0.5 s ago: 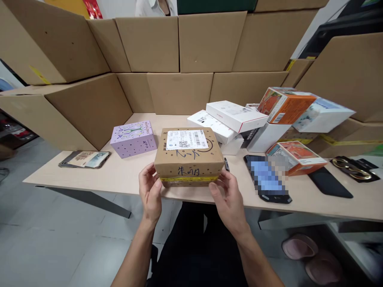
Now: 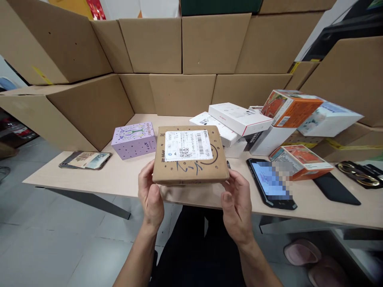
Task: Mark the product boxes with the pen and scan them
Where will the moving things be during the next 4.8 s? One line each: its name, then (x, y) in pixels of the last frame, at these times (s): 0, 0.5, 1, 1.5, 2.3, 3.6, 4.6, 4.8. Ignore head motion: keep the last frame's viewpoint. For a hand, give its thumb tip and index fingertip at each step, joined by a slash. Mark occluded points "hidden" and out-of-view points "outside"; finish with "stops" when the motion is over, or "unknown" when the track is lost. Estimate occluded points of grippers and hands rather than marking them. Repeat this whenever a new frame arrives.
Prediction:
brown cardboard box with yellow tape: (190, 155) (192, 171) (192, 168) (182, 158) (192, 159) (185, 151) (197, 157) (199, 155)
black and clear pen: (229, 166) (229, 166) (229, 166) (229, 166) (236, 178) (234, 127) (301, 154) (280, 186)
left hand: (156, 183)/(154, 161) (163, 206)/(152, 188) (167, 208)/(160, 191) (190, 202)/(181, 172) (192, 172)/(188, 162) (201, 172)/(195, 163) (201, 171)/(196, 163) (199, 169)/(194, 161)
right hand: (222, 191)/(226, 169) (217, 199)/(222, 182) (215, 190)/(218, 173) (214, 178)/(210, 163) (234, 174)/(226, 168) (194, 138)/(196, 148) (247, 142)/(241, 141) (251, 170)/(248, 160)

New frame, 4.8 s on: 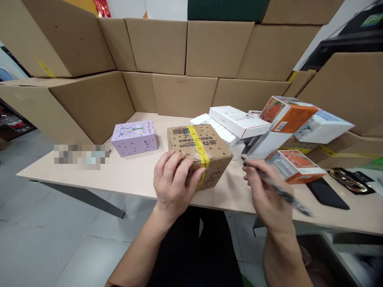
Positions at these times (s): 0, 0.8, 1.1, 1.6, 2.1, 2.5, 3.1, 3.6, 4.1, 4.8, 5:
brown cardboard box with yellow tape: (199, 155) (201, 152) (200, 155) (178, 158) (178, 158) (178, 158) (178, 158) (198, 156) (172, 154) (137, 149) (140, 139)
black and clear pen: (275, 187) (239, 186) stops
black handheld scanner: (254, 165) (262, 184) (261, 181) (249, 182) (222, 171) (217, 167) (228, 162) (273, 190) (266, 189) (268, 192) (268, 192)
left hand: (198, 168)/(194, 160) (199, 166)/(196, 156) (195, 169)/(195, 155) (228, 210)/(215, 173) (212, 190)/(198, 161) (205, 184)/(191, 157) (202, 184)/(189, 158) (196, 169)/(194, 151) (153, 173)/(142, 160) (141, 179)/(138, 172) (148, 163)/(144, 155)
right hand: (248, 171)/(246, 162) (253, 193)/(281, 181) (255, 191)/(275, 178) (231, 210)/(285, 190) (211, 199)/(253, 175) (206, 196)/(247, 169) (216, 191)/(258, 164) (261, 203)/(296, 187) (253, 196)/(276, 179) (166, 168)/(169, 146) (183, 174)/(185, 155)

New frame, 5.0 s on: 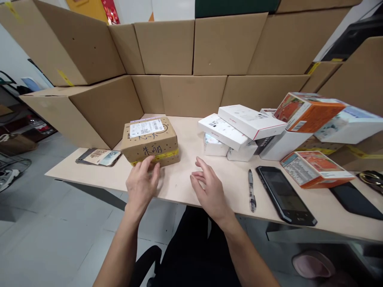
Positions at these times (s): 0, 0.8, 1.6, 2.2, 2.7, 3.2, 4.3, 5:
brown cardboard box with yellow tape: (150, 141) (151, 123) stops
black and clear pen: (251, 191) (251, 191) (251, 191) (251, 191) (251, 191) (251, 191) (251, 191) (240, 170)
white power bank box: (251, 121) (253, 115) (191, 170) (193, 175) (195, 171) (201, 175) (209, 174) (204, 177)
left hand: (158, 165)/(154, 157) (262, 131)/(266, 121) (185, 202)/(196, 189) (174, 201)/(186, 189) (207, 206)/(208, 183) (208, 209)/(207, 183) (193, 182)/(196, 182) (226, 189)/(223, 175)
right hand: (193, 176)/(195, 157) (226, 186)/(219, 181) (232, 190)/(230, 179) (198, 209)/(198, 189) (208, 194)/(217, 172) (220, 198)/(227, 178) (247, 185)/(240, 177) (227, 163)/(224, 159)

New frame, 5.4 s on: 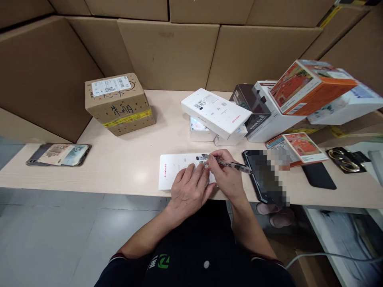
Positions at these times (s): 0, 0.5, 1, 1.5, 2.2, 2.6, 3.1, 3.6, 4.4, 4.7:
black and clear pen: (227, 163) (225, 162) (241, 169) (231, 171) (235, 174) stops
black handheld scanner: (265, 177) (265, 177) (265, 177) (265, 177) (258, 178) (222, 180) (212, 173) stops
white power bank box: (189, 171) (188, 171) (191, 170) (192, 168) (192, 169) (178, 171) stops
left hand: (212, 182)/(208, 168) (212, 182)/(208, 172) (212, 183)/(207, 172) (212, 181)/(208, 172) (209, 180)/(208, 175) (203, 189)/(206, 174) (204, 183)/(197, 163) (204, 181)/(198, 164) (203, 181)/(193, 165) (196, 180)/(189, 163)
right hand: (210, 156)/(209, 159) (208, 156)/(208, 159) (228, 158)/(227, 153) (238, 171)/(227, 157) (251, 191)/(276, 175) (216, 197)/(245, 183) (206, 190)/(225, 174) stops

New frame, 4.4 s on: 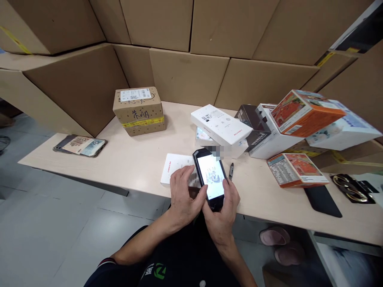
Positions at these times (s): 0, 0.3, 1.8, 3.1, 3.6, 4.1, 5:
black handheld scanner: (211, 177) (211, 177) (270, 193) (274, 193) stops
white power bank box: (180, 170) (180, 170) (152, 139) (141, 128) stops
white power bank box: (221, 125) (221, 125) (221, 125) (203, 141) (195, 158) (199, 160) (198, 160)
left hand: (203, 184)/(195, 166) (197, 181)/(192, 164) (146, 144)/(141, 140) (152, 144)/(161, 143) (171, 157)/(169, 146) (173, 163)/(170, 144) (164, 160)/(170, 151)
right hand: (205, 193)/(224, 180) (204, 193)/(225, 179) (261, 204)/(280, 193) (222, 171)/(222, 156) (217, 180)/(215, 170) (223, 180)/(230, 162) (232, 177)/(228, 162)

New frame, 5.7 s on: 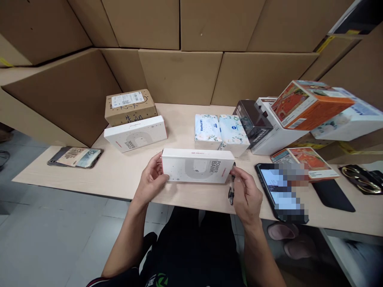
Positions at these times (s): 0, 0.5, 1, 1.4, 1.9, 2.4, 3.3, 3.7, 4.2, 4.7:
black and clear pen: (232, 190) (232, 190) (238, 188) (260, 188) (230, 174) (230, 173) (240, 172) (237, 178) (237, 178) hidden
black handheld scanner: (281, 193) (281, 193) (281, 193) (281, 193) (281, 193) (281, 193) (281, 193) (276, 187) (273, 191) (223, 177)
white power bank box: (198, 166) (195, 175) (201, 180) (207, 182) (205, 181) (205, 181) (207, 173) (206, 173) (206, 173) (198, 172)
left hand: (169, 175)/(165, 152) (166, 170)/(167, 154) (183, 182)/(183, 175) (213, 201)/(205, 178) (214, 200)/(207, 178) (215, 200)/(207, 178) (206, 190)/(201, 171) (207, 189)/(201, 170) (206, 188)/(200, 171) (207, 188)/(203, 174)
right hand: (237, 178)/(232, 168) (240, 182)/(229, 171) (243, 185)/(234, 180) (241, 172)/(236, 173) (217, 168)/(215, 170) (216, 168)/(213, 171) (238, 177)/(241, 180) (263, 195)/(291, 182) (263, 198)/(295, 188) (215, 188)/(239, 172)

